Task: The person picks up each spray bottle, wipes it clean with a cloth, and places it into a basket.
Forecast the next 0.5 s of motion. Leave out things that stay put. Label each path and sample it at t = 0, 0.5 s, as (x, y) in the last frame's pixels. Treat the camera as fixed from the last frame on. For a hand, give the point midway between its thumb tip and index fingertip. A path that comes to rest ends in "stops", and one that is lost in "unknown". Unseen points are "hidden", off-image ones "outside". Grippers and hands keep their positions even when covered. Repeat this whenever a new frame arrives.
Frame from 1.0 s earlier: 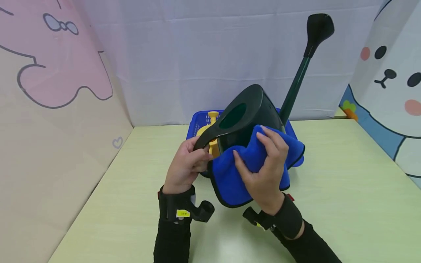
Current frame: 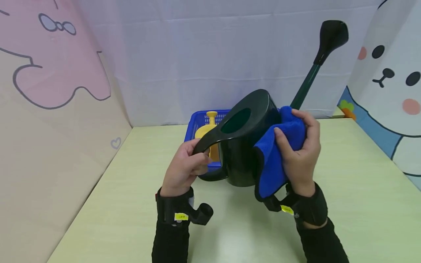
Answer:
blue cloth: (278, 150) (255, 166)
right hand: (285, 120) (238, 150)

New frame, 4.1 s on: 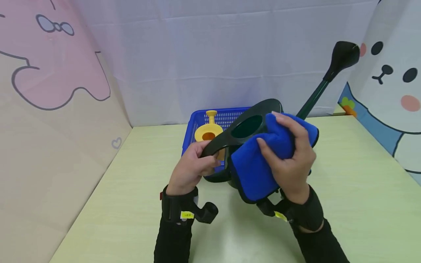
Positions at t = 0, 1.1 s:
blue cloth: (268, 155) (258, 166)
right hand: (270, 130) (240, 147)

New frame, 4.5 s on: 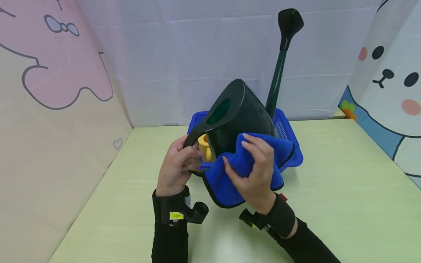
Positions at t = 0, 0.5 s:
blue cloth: (246, 168) (274, 149)
right hand: (235, 153) (283, 119)

